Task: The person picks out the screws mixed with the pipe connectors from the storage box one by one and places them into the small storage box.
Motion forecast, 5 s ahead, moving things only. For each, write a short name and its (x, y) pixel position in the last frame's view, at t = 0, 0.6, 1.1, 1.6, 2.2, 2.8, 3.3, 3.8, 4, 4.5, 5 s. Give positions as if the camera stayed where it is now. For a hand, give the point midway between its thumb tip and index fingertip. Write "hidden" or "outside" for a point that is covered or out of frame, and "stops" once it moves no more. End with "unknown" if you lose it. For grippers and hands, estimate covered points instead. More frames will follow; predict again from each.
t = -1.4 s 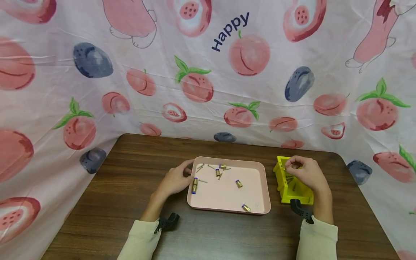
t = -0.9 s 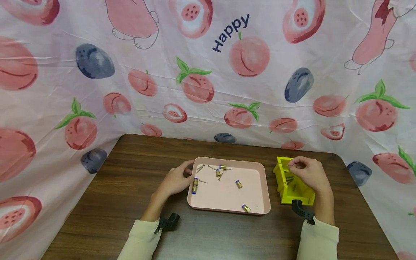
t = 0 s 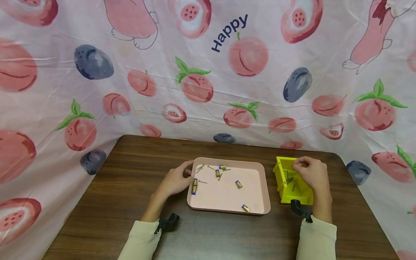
small metal screw: (228, 170) (228, 170) (228, 170) (228, 170) (228, 170) (226, 173) (224, 177) (232, 174) (237, 172) (251, 169) (272, 165)
right hand: (286, 164) (270, 160) (251, 160) (232, 164) (223, 174) (221, 176) (221, 178) (228, 175) (233, 173) (246, 170) (268, 166)

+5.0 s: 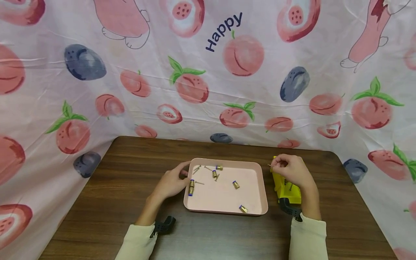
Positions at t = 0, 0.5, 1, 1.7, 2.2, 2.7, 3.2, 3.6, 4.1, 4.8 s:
small metal screw: (270, 165) (286, 167) hidden hidden hidden hidden hidden hidden hidden hidden
right hand: (265, 166) (280, 166) (282, 164) (265, 159) (247, 164) (227, 166) (217, 169) (214, 175) stops

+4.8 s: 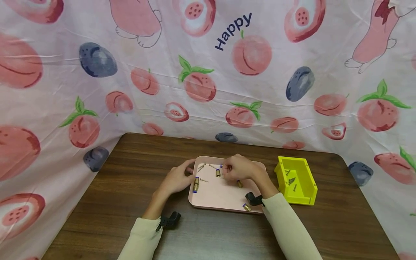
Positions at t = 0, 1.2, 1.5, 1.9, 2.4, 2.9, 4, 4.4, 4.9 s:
small metal screw: (223, 174) (251, 172) (261, 170) (279, 167) (291, 171) (294, 174) hidden hidden hidden
right hand: (219, 175) (246, 173) (257, 170) (274, 167) (285, 167) (288, 168) (283, 163) (266, 159) (235, 158)

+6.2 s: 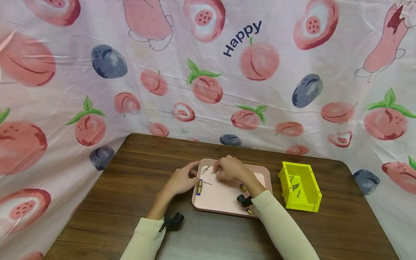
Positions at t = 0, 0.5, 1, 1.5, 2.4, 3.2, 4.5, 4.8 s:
small metal screw: (213, 173) (212, 177) (209, 176) (212, 172) (233, 174) (258, 172) (297, 175) hidden
right hand: (210, 174) (209, 174) (206, 174) (209, 172) (229, 173) (254, 173) (292, 172) (294, 172)

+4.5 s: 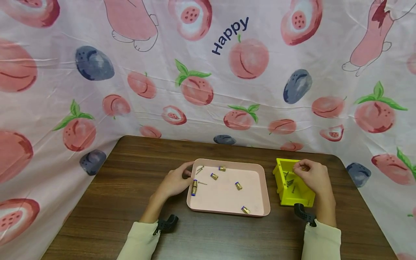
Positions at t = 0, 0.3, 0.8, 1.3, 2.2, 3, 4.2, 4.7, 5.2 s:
small metal screw: (203, 183) (203, 183) (203, 183) (203, 183) (203, 183) (203, 183) (201, 180) (208, 174) (221, 170)
right hand: (288, 168) (289, 168) (279, 164) (246, 161) (202, 170) (196, 181) (199, 176) (206, 172) (217, 172)

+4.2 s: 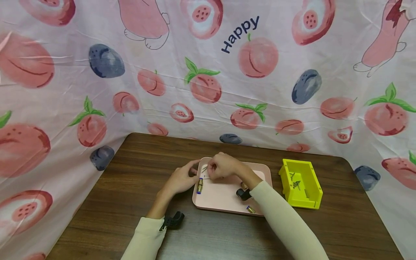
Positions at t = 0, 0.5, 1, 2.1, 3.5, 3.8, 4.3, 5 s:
small metal screw: (207, 178) (214, 171) (227, 168) (257, 170) (297, 175) stops
right hand: (205, 174) (212, 170) (223, 170) (254, 173) (292, 171) stops

